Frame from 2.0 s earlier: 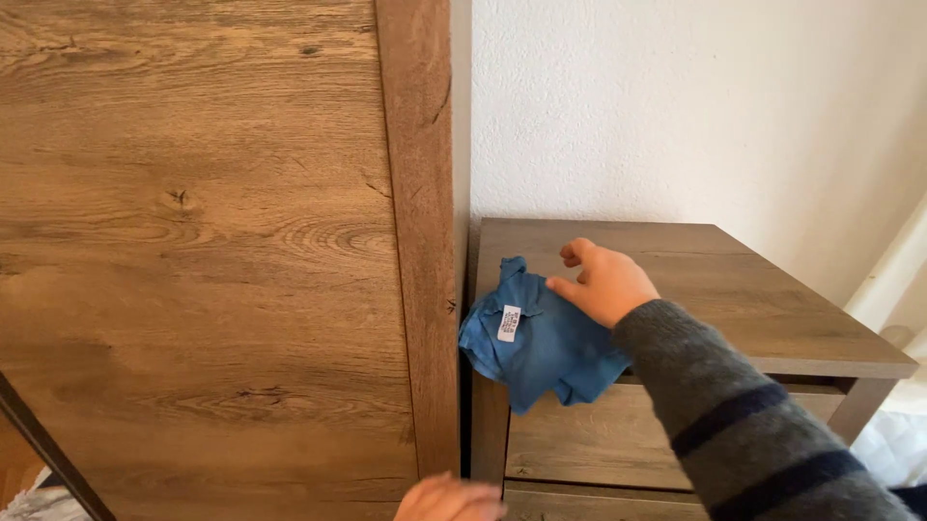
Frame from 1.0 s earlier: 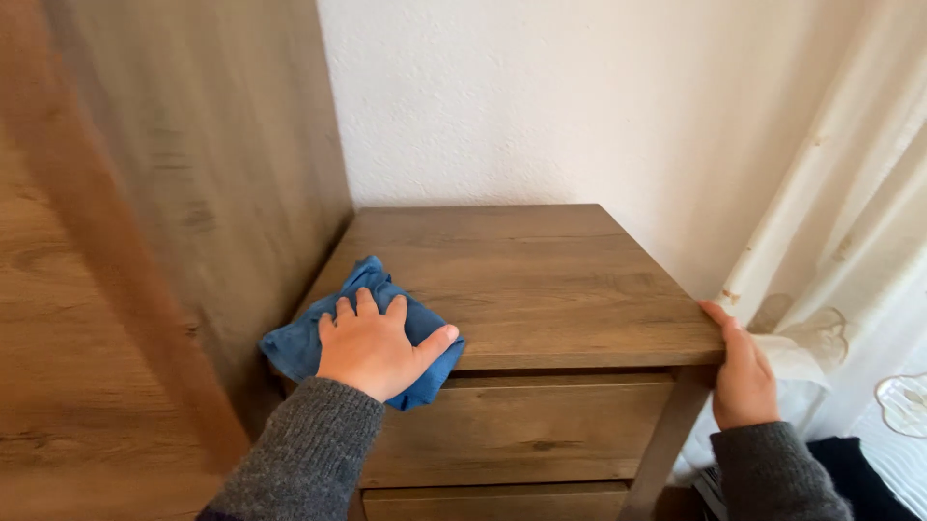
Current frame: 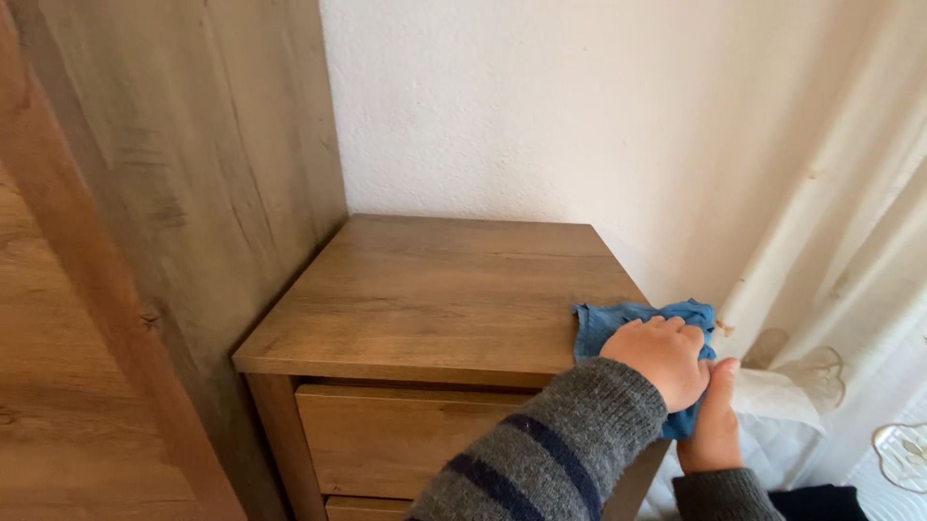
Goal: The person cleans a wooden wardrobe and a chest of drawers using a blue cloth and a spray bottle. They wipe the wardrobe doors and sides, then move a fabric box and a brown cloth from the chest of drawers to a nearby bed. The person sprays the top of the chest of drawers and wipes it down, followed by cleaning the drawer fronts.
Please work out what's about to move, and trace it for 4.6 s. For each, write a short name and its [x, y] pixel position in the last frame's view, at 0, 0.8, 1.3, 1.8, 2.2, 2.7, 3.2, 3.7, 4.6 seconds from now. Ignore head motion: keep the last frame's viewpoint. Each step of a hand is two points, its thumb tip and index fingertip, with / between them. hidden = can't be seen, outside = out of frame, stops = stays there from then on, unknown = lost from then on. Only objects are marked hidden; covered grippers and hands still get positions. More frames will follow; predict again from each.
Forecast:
blue cloth: [649, 344] [329, 316] [363, 294] [574, 294] [646, 353] [447, 379] [294, 334] [477, 313] [522, 372]
left hand: [707, 357]/[687, 349] [365, 305]/[361, 292] [405, 285]/[379, 278] [621, 308]/[587, 278] [698, 366]/[676, 358] [494, 369]/[491, 351] [334, 310]/[315, 291] [526, 310]/[501, 290] [562, 373]/[559, 338]
right hand: [736, 360]/[676, 383] [722, 372]/[698, 341] [715, 375]/[690, 341] [709, 367]/[679, 337] [713, 367]/[687, 355] [720, 376]/[699, 362] [730, 379]/[706, 367] [723, 379]/[693, 350] [732, 379]/[701, 351]

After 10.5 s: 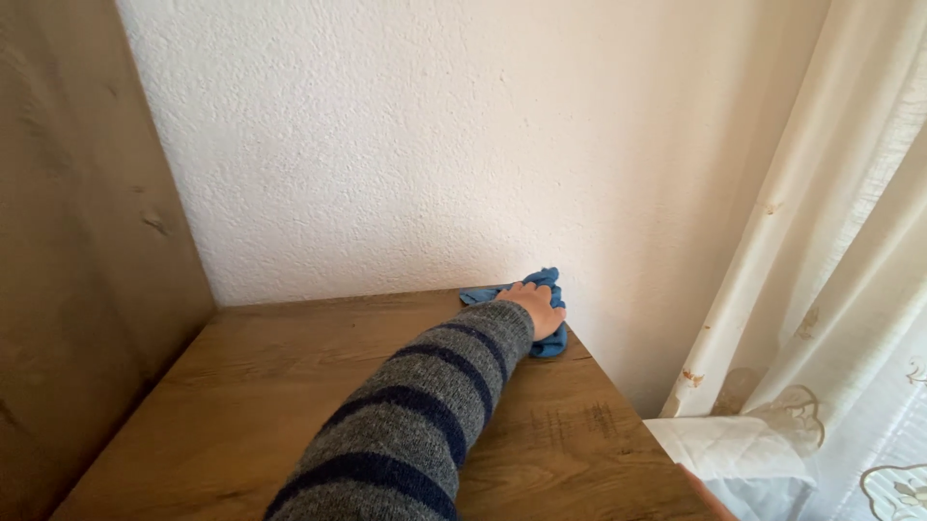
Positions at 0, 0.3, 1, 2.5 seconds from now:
blue cloth: [530, 308] [545, 315] [558, 358] [498, 306]
left hand: [563, 306]/[545, 293] [581, 312]/[561, 293] [603, 370]/[586, 333] [539, 307]/[517, 284]

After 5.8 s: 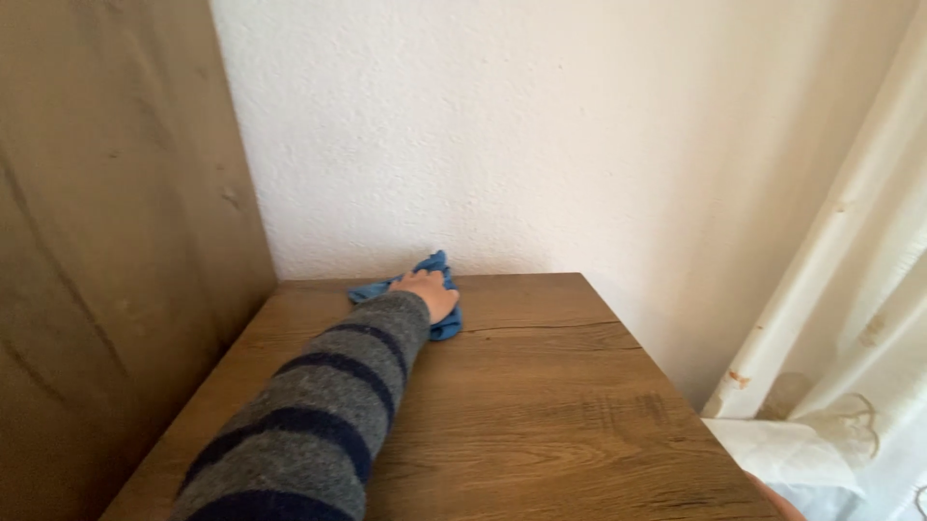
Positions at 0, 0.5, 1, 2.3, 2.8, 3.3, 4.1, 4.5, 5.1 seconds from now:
blue cloth: [420, 294] [571, 320] [655, 358] outside outside outside outside outside outside
left hand: [454, 288]/[437, 275] [612, 322]/[592, 300] [716, 366]/[679, 330] outside outside outside/[255, 511] outside outside outside

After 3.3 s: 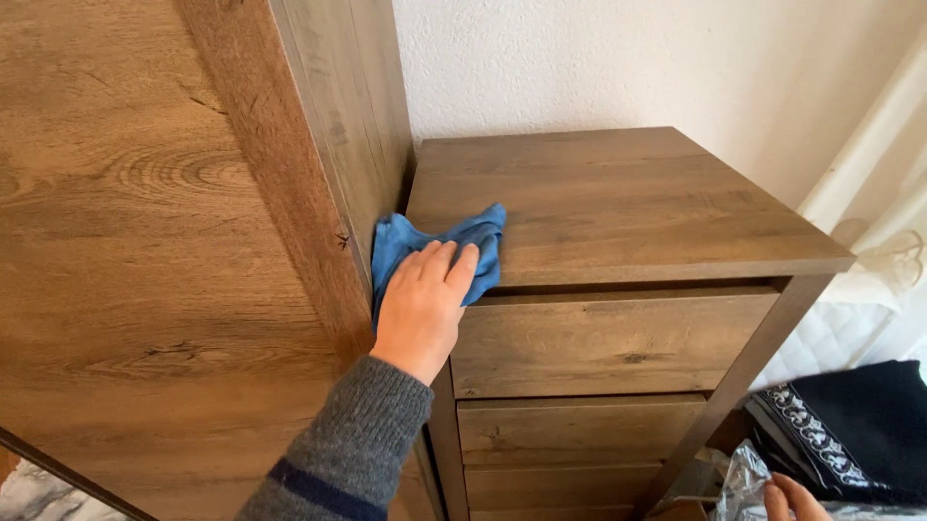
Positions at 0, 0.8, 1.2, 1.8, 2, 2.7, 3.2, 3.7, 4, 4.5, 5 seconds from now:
blue cloth: [435, 263] [460, 299] [577, 306] [682, 300] [659, 302] [566, 325] [739, 314] [615, 370] [650, 325] [691, 358] [616, 327]
left hand: [464, 285]/[470, 247] [523, 298]/[510, 286] [632, 314]/[621, 293] [720, 298]/[717, 308] [686, 306]/[684, 308] [584, 352]/[604, 326] [750, 326]/[775, 307] [603, 381]/[630, 374] [644, 344]/[673, 332] [682, 392]/[725, 368] [600, 352]/[635, 345]
right hand: [787, 494]/[781, 480] [722, 469]/[721, 460] [710, 481]/[706, 473] [710, 487]/[702, 478] [708, 488]/[700, 477] [701, 488]/[692, 476] [715, 480]/[703, 468] [803, 373]/[790, 348] [798, 229]/[780, 218] [799, 233]/[771, 204] [795, 248]/[792, 206]

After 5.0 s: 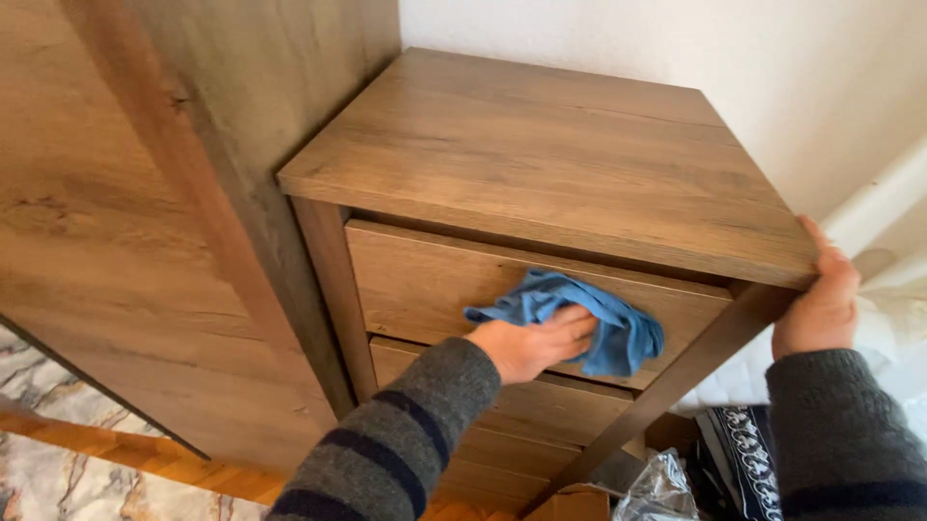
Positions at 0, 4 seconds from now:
blue cloth: [572, 317] [417, 357]
left hand: [547, 338]/[587, 341] [468, 341]/[442, 337]
right hand: [805, 280]/[817, 228] [821, 206]/[813, 201]

